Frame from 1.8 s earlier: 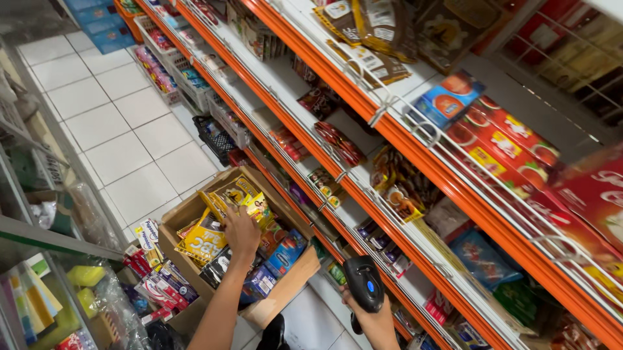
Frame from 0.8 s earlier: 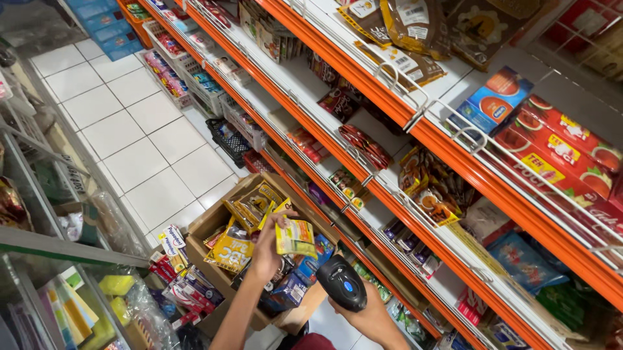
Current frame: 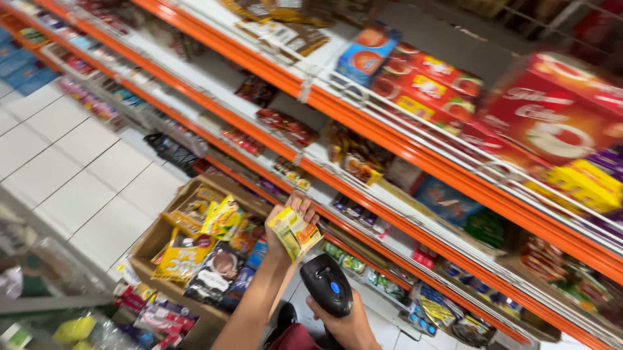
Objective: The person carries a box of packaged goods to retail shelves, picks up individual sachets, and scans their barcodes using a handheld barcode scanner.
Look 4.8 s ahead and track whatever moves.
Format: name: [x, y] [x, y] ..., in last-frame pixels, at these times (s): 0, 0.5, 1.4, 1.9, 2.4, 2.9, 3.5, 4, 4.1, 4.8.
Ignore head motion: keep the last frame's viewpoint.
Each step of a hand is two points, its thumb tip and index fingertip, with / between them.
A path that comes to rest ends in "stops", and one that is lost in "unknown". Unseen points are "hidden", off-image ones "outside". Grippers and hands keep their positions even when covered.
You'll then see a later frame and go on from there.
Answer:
black handheld barcode scanner: [327, 285] [459, 301] outside [517, 329] [362, 276] [327, 266] [283, 267] [293, 278] [305, 282] [449, 309]
yellow Dancow sachet: [294, 232] [425, 269] outside hidden hidden hidden hidden hidden hidden hidden
yellow Dancow sachet: [223, 216] [223, 216] [223, 216] [223, 216] [223, 216] [221, 211] [201, 241] [256, 212] [270, 217] [437, 280]
left hand: [287, 206]/[292, 211] [424, 271]/[424, 238] outside [573, 316]/[603, 306] [248, 232]/[241, 219] [225, 222]/[219, 209] [196, 236]/[196, 238] [239, 200]/[248, 203] [254, 200]/[260, 204] [425, 250]/[423, 248]
right hand: [308, 304]/[315, 301] [427, 295]/[436, 284] outside [479, 321]/[485, 308] [349, 296]/[347, 279] [314, 285]/[315, 271] [276, 289]/[280, 283] [278, 302]/[283, 294] [290, 305]/[295, 290] [406, 307]/[418, 312]

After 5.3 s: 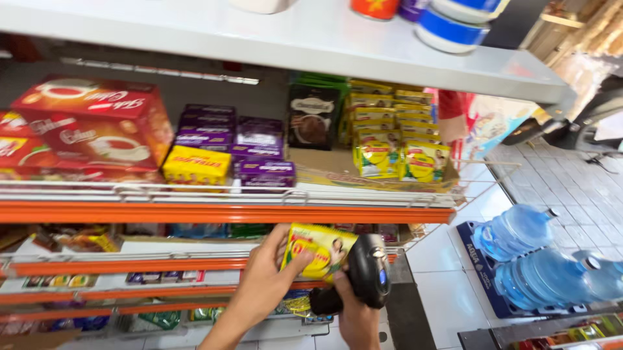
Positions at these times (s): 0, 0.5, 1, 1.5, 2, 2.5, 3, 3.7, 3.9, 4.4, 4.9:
black handheld barcode scanner: [368, 271] [416, 266] [387, 263] [293, 264] outside outside outside outside [200, 340] [371, 279] [408, 287]
yellow Dancow sachet: [317, 253] [379, 163] [388, 167] [371, 163] stops
yellow Dancow sachet: outside outside outside outside outside outside outside [34, 335] [138, 320] [311, 248] [414, 160]
left hand: [314, 257]/[310, 230] [374, 155]/[367, 135] [386, 174]/[396, 152] [211, 292]/[213, 293] outside outside outside [11, 295]/[36, 286] [127, 277]/[139, 256] [300, 244]/[302, 217] [400, 147]/[402, 133]
right hand: [335, 278]/[341, 259] [381, 267]/[393, 260] [355, 271]/[364, 262] [275, 281]/[275, 258] outside outside outside outside outside [330, 282]/[338, 273] [374, 287]/[386, 282]

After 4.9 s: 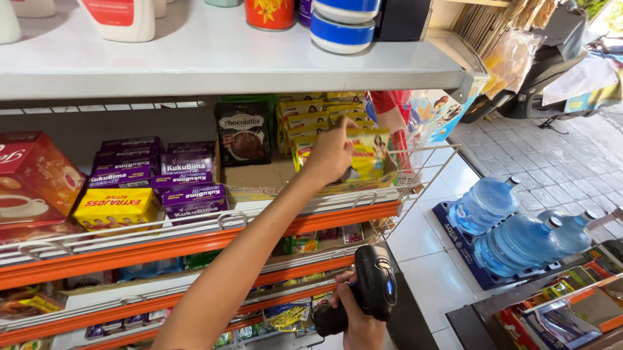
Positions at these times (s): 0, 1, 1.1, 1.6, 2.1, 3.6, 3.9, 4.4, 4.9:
black handheld barcode scanner: [375, 282] outside outside outside outside outside [285, 317] [370, 280] [309, 279]
yellow Dancow sachet: [366, 156] hidden hidden hidden hidden [401, 164] stops
dark Chocolatos sachet: outside outside outside outside outside outside [175, 291] [285, 145] [283, 132]
left hand: [351, 145]/[352, 131] outside outside outside outside outside [162, 299]/[155, 277] [270, 136]/[258, 103] [251, 224]/[246, 211]
right hand: [342, 287]/[353, 279] outside outside outside outside outside [243, 324]/[253, 301] [342, 274]/[337, 267] [290, 280]/[295, 270]

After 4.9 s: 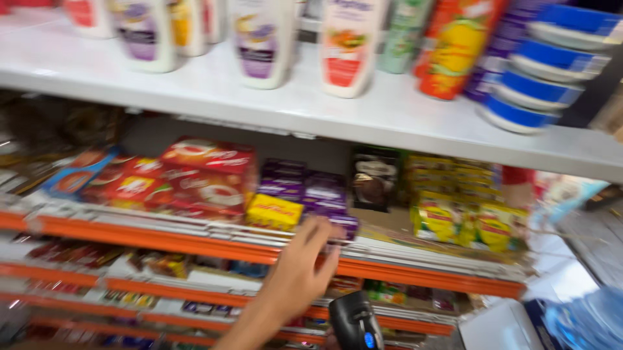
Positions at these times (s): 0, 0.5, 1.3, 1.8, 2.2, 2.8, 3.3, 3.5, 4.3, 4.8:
black handheld barcode scanner: [356, 323] outside outside outside outside [330, 348] [430, 318] [420, 317] [240, 341] outside
dark Chocolatos sachet: hidden outside outside outside outside [241, 307] [362, 191] [363, 183] [360, 187] hidden
left hand: [335, 250]/[334, 237] outside outside outside outside [252, 305]/[203, 263] [355, 191]/[343, 154] [359, 185]/[365, 151] outside/[135, 345] outside
right hand: [339, 316]/[345, 309] outside outside outside outside outside/[302, 334] [397, 313]/[402, 305] [386, 315]/[392, 307] outside outside

